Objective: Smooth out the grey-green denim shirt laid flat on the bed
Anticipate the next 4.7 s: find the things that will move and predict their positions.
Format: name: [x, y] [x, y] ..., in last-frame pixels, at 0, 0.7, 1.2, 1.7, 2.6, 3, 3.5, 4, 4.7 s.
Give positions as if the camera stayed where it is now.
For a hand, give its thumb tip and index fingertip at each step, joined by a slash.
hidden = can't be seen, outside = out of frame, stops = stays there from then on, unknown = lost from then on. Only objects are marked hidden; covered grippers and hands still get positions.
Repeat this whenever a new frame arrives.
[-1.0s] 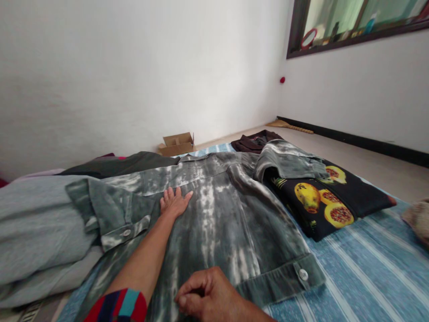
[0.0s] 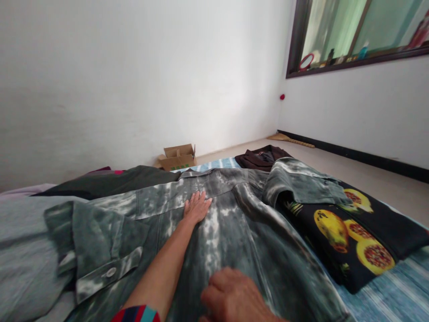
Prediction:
grey-green tie-dye denim shirt: [211, 241] [210, 244] [217, 235] [219, 236] [212, 242] [215, 248] [218, 254] [219, 262] [220, 267]
left hand: [209, 199]/[204, 192] [212, 199]/[204, 192] [232, 183]/[227, 177] [233, 182]/[226, 178] [221, 192]/[216, 188] [220, 212]/[212, 202] [225, 223]/[212, 212] [230, 235]/[215, 221] [233, 246]/[216, 230]
right hand: outside [236, 242]/[240, 222] [234, 242]/[238, 223] [234, 242]/[237, 225] [235, 242]/[238, 225] [237, 243]/[240, 226] [238, 243]/[240, 226] stops

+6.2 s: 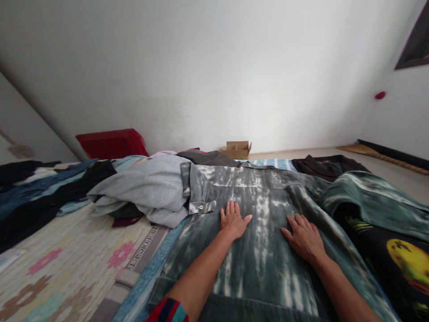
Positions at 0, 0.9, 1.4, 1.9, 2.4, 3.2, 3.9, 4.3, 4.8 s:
left hand: [250, 213]/[237, 203] [229, 200]/[218, 193] [241, 208]/[232, 198] [254, 222]/[248, 209] [259, 234]/[251, 215] [261, 240]/[257, 220] [267, 254]/[261, 227] [272, 256]/[266, 230] [271, 257]/[266, 231]

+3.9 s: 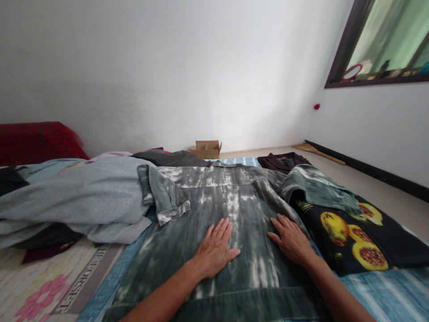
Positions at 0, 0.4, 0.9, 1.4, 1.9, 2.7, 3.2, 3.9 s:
grey-green tie-dye denim shirt: [231, 231] [229, 227] [230, 225] [230, 221] [231, 221] [231, 220] [232, 222] [231, 224]
left hand: [238, 250]/[232, 226] [243, 251]/[237, 228] [242, 252]/[237, 228] [248, 249]/[239, 227] [257, 249]/[248, 227] [268, 254]/[265, 229] [272, 262]/[266, 230] [273, 266]/[273, 230]
right hand: [269, 233]/[271, 219] [279, 226]/[279, 219] [293, 220]/[295, 216] [296, 218]/[295, 215] [297, 219]/[294, 219] [295, 219]/[295, 217] [300, 226]/[297, 217] [260, 243]/[254, 229]

